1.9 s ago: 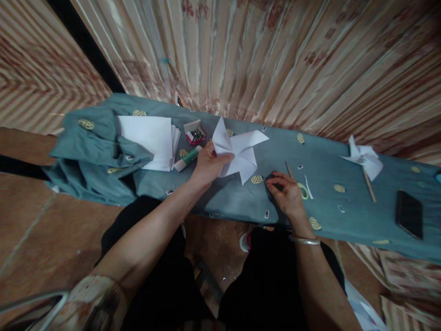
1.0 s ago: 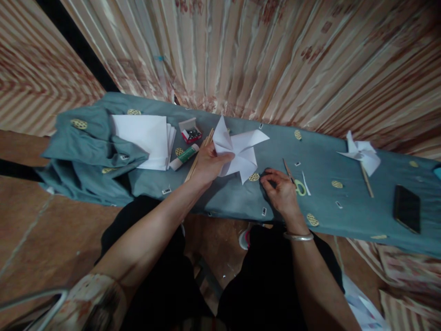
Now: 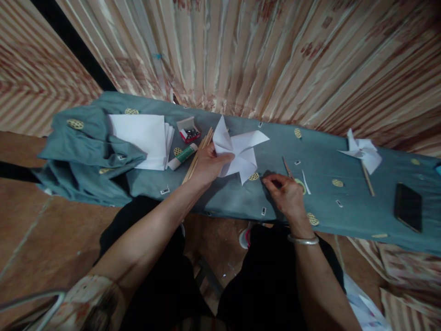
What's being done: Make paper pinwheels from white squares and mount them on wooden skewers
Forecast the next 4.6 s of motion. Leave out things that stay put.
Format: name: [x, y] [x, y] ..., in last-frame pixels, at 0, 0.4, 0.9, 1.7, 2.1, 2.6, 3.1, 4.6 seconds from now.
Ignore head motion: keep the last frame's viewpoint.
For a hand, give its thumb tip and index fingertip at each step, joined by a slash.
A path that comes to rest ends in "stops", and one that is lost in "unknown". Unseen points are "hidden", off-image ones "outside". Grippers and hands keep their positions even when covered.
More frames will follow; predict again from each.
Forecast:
white paper pinwheel: [236, 154] [240, 155] [248, 158] [253, 163] [254, 164] [255, 164] [256, 165] [259, 168]
metal thumbtack: [263, 179] [261, 178] [270, 172] [256, 169] [257, 170] [257, 170] [258, 171] hidden
left hand: [236, 156]/[230, 148] [240, 160]/[235, 152] [248, 163]/[242, 156] [255, 169]/[252, 163] [256, 170]/[253, 164] [258, 171]/[254, 164] [260, 173]/[254, 165] [265, 175]/[256, 168]
right hand: [267, 179]/[264, 180] [264, 181]/[259, 181] [271, 174]/[270, 172] [259, 172]/[256, 170] [259, 172]/[258, 171] [259, 173]/[259, 171] [260, 173]/[261, 171] [260, 173]/[271, 157]

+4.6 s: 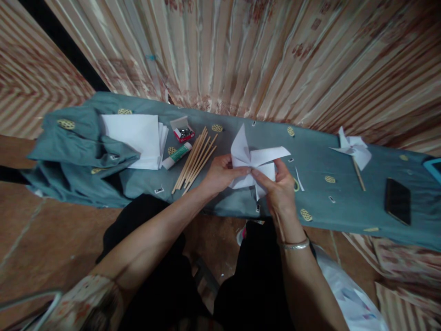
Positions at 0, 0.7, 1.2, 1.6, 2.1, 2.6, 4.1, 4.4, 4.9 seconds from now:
white paper pinwheel: [251, 165] [250, 166] [249, 167] [248, 168] [248, 168] [248, 169] [248, 175] [248, 180] [262, 186]
wooden skewer: [200, 170] [200, 170] [200, 170] [200, 170] [200, 170] [200, 170] [204, 166] [219, 166] [240, 176]
left hand: [257, 172]/[249, 165] [252, 171]/[247, 166] [253, 170]/[246, 168] [251, 170]/[245, 170] [248, 171]/[243, 171] [246, 171]/[244, 170] [205, 164]/[208, 160] [220, 168]/[223, 164] [236, 182]/[239, 177]
right hand: [252, 170]/[263, 154] [251, 169]/[267, 152] [252, 170]/[264, 156] [249, 171]/[263, 158] [249, 171]/[258, 163] [249, 170]/[258, 162] [252, 177]/[260, 165] [251, 183]/[260, 167] [263, 187]/[267, 174]

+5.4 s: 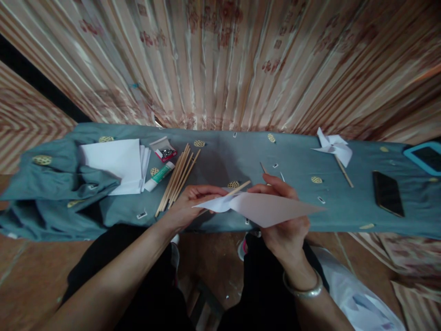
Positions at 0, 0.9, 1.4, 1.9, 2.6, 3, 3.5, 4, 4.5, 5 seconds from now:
white paper pinwheel: [251, 206] [251, 207] hidden hidden [246, 193] [239, 194] [226, 211] stops
wooden skewer: [225, 198] [227, 199] [227, 199] [226, 199] [220, 203] [213, 234] [203, 275] [208, 269] [210, 267] [216, 264]
left hand: [223, 198]/[225, 196] [226, 203]/[227, 199] [227, 204]/[228, 200] [226, 204]/[228, 201] [225, 204]/[224, 208] [229, 213]/[227, 207] [227, 236]/[222, 230] [224, 238]/[225, 236] [224, 238]/[226, 237] [226, 241]/[233, 252]

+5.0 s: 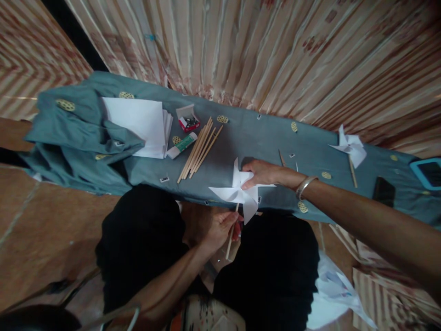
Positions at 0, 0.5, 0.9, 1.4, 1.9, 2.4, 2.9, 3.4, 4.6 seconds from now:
white paper pinwheel: [240, 189] [240, 190] [239, 190] [238, 190] [237, 190] [238, 189] [250, 181] [261, 112] [271, 111]
metal thumbtack: hidden hidden hidden hidden hidden hidden [250, 179] [262, 109] [272, 109]
wooden skewer: [233, 228] [234, 228] [237, 228] [241, 228] [235, 229] [233, 227] [241, 225] [256, 164] [257, 154]
left hand: [241, 212]/[243, 222] [243, 211]/[243, 223] [244, 210]/[244, 223] [247, 210]/[249, 222] [243, 210]/[244, 223] [243, 211]/[243, 223] [251, 206]/[249, 218] [270, 142]/[265, 161] [261, 157]/[257, 155]
right hand: [243, 190]/[244, 184] [243, 189]/[246, 184] [242, 188]/[244, 184] [241, 188]/[245, 185] [241, 188]/[245, 185] [240, 188]/[245, 184] [265, 160]/[264, 154] [282, 165]/[269, 169] [254, 170]/[248, 177]

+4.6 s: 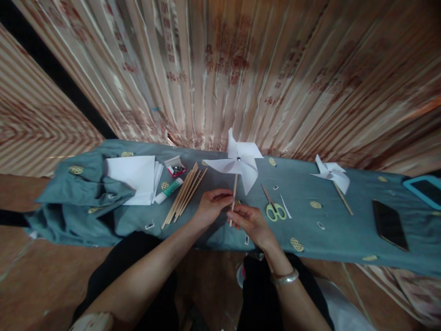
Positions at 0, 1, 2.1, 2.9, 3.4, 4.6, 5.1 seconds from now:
white paper pinwheel: [238, 159] [250, 170] [250, 171] [250, 170] [251, 171] [246, 168] [246, 167]
metal thumbtack: [238, 158] [250, 169] [250, 170] [249, 169] [251, 171] [246, 167] [245, 166]
wooden skewer: [234, 196] [237, 207] [238, 205] [238, 203] [237, 209] [236, 203] [236, 200]
left hand: [236, 199]/[234, 196] [243, 207]/[240, 204] [241, 207]/[239, 204] [240, 207]/[239, 204] [244, 208]/[241, 204] [239, 205]/[237, 201] [240, 204]/[236, 200]
right hand: [229, 212]/[229, 218] [248, 196]/[249, 201] [271, 191]/[272, 187] [257, 196]/[255, 197] [247, 198]/[246, 200] [267, 194]/[266, 195] [258, 196]/[256, 202]

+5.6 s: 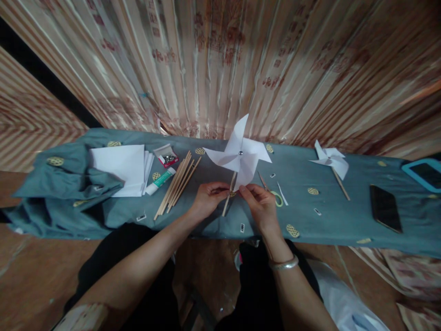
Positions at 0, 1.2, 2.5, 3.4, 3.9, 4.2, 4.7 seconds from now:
white paper pinwheel: [240, 154] [247, 161] [239, 151] [242, 153] [246, 158] [252, 164] [249, 160]
metal thumbtack: [240, 153] [248, 160] [239, 150] [242, 152] [247, 157] [252, 164] [249, 159]
wooden skewer: [230, 188] [231, 200] [232, 188] [233, 195] [234, 200] [237, 204] [235, 201]
left hand: [234, 193]/[232, 190] [237, 200]/[234, 195] [238, 193]/[232, 189] [240, 195]/[233, 190] [242, 200]/[235, 194] [243, 206]/[237, 199] [240, 202]/[237, 195]
right hand: [239, 187]/[238, 192] [272, 174]/[271, 174] [251, 182]/[249, 186] [236, 187]/[235, 195] [291, 173]/[283, 177] [289, 172]/[285, 174] [282, 176]/[280, 179]

